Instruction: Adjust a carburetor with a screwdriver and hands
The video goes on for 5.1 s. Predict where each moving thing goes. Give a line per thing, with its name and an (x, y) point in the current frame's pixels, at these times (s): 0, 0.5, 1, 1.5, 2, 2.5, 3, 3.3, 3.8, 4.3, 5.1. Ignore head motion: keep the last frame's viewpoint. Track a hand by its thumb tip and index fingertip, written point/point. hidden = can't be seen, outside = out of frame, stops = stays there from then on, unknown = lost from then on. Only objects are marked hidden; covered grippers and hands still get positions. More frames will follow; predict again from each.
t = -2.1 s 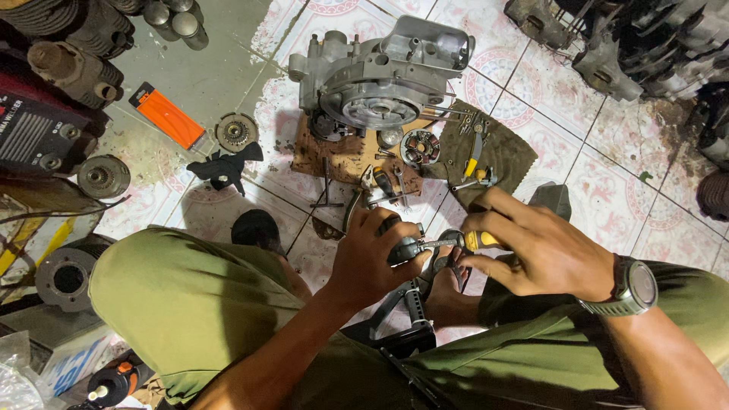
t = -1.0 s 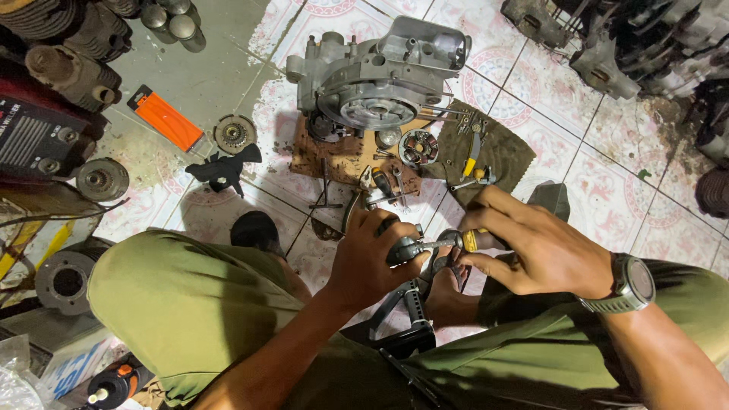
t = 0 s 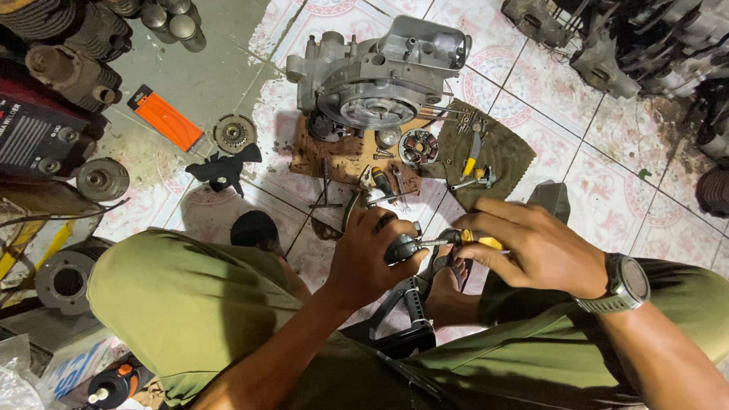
grey metal carburetor: (402, 247) (403, 248) (403, 249) (403, 249) (401, 250) (403, 256) (406, 260) (407, 259) (412, 240) (425, 244) (425, 247)
yellow and black screwdriver: (470, 237) (471, 240) (471, 242) (472, 244) (465, 246) (468, 253) (469, 258) (470, 256) (519, 205) (485, 219) (530, 192)
left hand: (423, 252)/(411, 232) (424, 253)/(412, 232) (423, 254)/(412, 235) (423, 254)/(413, 234) (419, 253)/(409, 239) (423, 262)/(414, 240) (423, 266)/(416, 245) (425, 266)/(416, 244) (436, 258)/(416, 228) (440, 259)/(430, 232) (444, 269)/(427, 233)
right hand: (465, 255)/(466, 240) (465, 262)/(465, 236) (462, 261)/(463, 237) (457, 259)/(461, 237) (452, 251)/(459, 244) (454, 258)/(454, 249) (457, 263)/(456, 254) (455, 263)/(456, 253) (509, 226)/(512, 191) (463, 239)/(462, 213) (532, 213)/(553, 165)

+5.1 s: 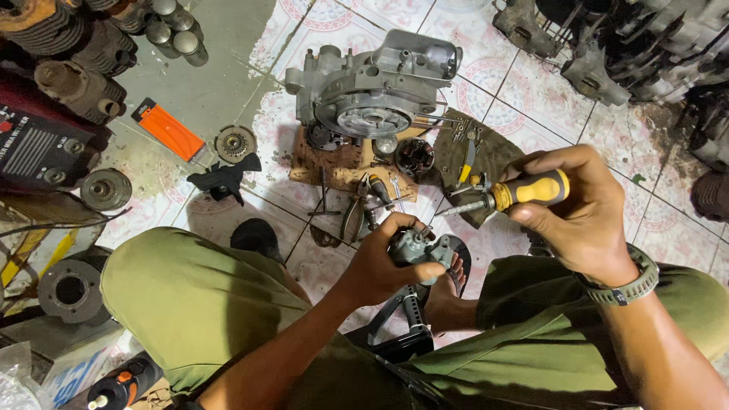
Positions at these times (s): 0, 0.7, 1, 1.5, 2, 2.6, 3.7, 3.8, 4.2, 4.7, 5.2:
yellow and black screwdriver: (515, 194) (487, 203) (487, 204) (485, 204) (478, 202) (474, 202) (476, 206) stops
right hand: (517, 214)/(536, 168) (497, 219)/(516, 176) (495, 223)/(509, 176) (494, 225)/(505, 176) (485, 221)/(513, 181) (488, 216)/(515, 186) (481, 221)/(514, 189) (477, 227)/(514, 188) (490, 217)/(507, 186) (478, 225)/(515, 189) (496, 221)/(512, 191)

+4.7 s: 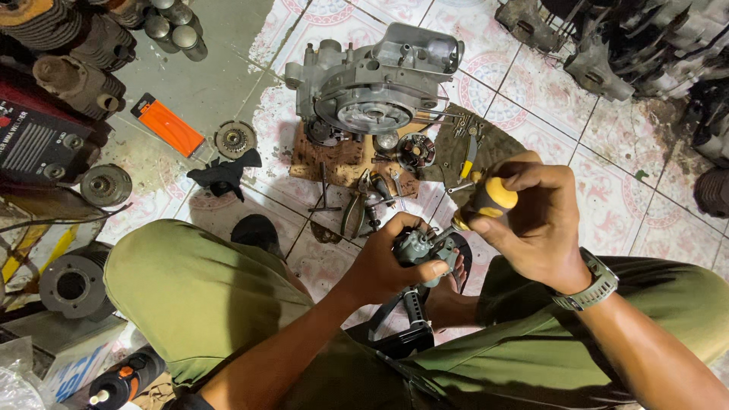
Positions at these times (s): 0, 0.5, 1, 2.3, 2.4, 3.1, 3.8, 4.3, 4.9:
yellow and black screwdriver: (480, 205) (477, 207) (479, 204) (478, 202) (477, 203) (478, 205) (479, 205) (475, 204) (492, 226)
right hand: (479, 222)/(517, 185) (498, 217)/(515, 187) (483, 218)/(515, 182) (485, 218)/(510, 181) (499, 210)/(509, 182) (493, 217)/(517, 191) (481, 220)/(515, 185) (493, 216)/(513, 185) (486, 223)/(485, 201)

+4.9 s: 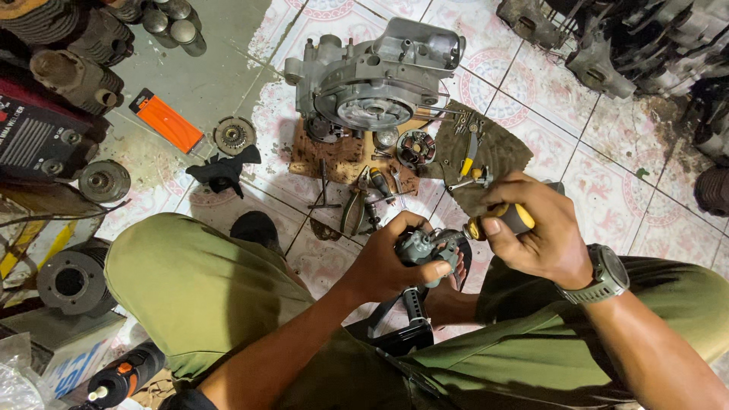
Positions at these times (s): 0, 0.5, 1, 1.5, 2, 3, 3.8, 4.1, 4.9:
grey metal carburetor: (424, 249) (424, 251) (424, 249) (423, 246) (411, 221) (401, 195) (415, 179) (406, 180) (407, 186)
yellow and black screwdriver: (494, 223) (492, 231) (499, 226) (494, 219) (563, 119) (466, 208) (468, 199) stops
left hand: (442, 269)/(428, 234) (442, 276)/(429, 241) (445, 273)/(428, 236) (444, 270)/(428, 234) (431, 232)/(410, 205) (417, 205)/(397, 177) (427, 193)/(409, 168) (416, 195)/(400, 169) (422, 198)/(403, 175)
right hand: (488, 220)/(487, 197) (485, 225)/(486, 215) (488, 209)/(489, 210) (491, 207)/(489, 213) (576, 121)/(586, 122) (478, 198)/(483, 206) (488, 154)/(491, 153) (491, 143)/(488, 132) (515, 131)/(521, 132)

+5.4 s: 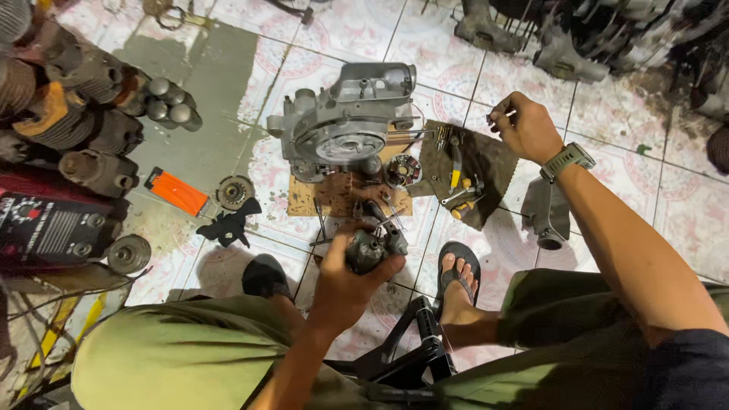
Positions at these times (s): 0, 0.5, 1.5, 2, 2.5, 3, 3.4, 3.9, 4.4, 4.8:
grey metal carburetor: (374, 247) (374, 321) (377, 205) (430, 167) (416, 159) (419, 167) (411, 183) (417, 188) (402, 176) (398, 176)
small metal screw fitting: (492, 122) (491, 182) (451, 151) (497, 136) (463, 134) (455, 143) (483, 137) (491, 144) (492, 166) (487, 173)
left hand: (399, 266)/(369, 234) (415, 338)/(380, 264) (405, 220)/(405, 137) (457, 172)/(453, 134) (439, 152)/(431, 132) (441, 157)/(428, 138) (456, 227)/(401, 128) (459, 214)/(415, 159) (438, 192)/(396, 152) (423, 185)/(389, 152)
right hand: (493, 116)/(498, 116) (502, 175)/(484, 169) (484, 161)/(446, 132) (515, 149)/(504, 141) (472, 153)/(462, 143) (466, 151)/(466, 176) (503, 163)/(474, 146) (500, 176)/(500, 140) (498, 189)/(500, 180) (500, 197)/(490, 183)

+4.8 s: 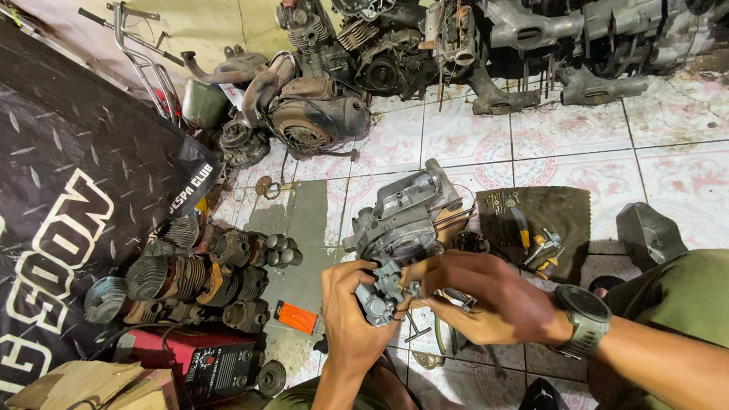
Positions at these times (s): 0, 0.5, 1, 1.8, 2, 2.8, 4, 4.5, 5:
grey metal carburetor: (383, 294) (380, 292) (380, 288) (388, 286) (380, 280) (344, 277) stops
small metal screw fitting: (412, 289) (411, 283) (415, 285) (412, 285) (414, 275) (376, 275) (377, 280) stops
left hand: (405, 293)/(370, 281) (392, 289)/(366, 280) (369, 291)/(371, 285) (382, 288)/(387, 280) (410, 339)/(333, 240) (301, 271)/(327, 249) (301, 277)/(312, 269) stops
right hand: (425, 303)/(418, 295) (425, 306)/(417, 291) (423, 300)/(422, 295) (417, 294)/(401, 287) (424, 287)/(408, 275) (388, 289)/(383, 290) (383, 289)/(389, 308) stops

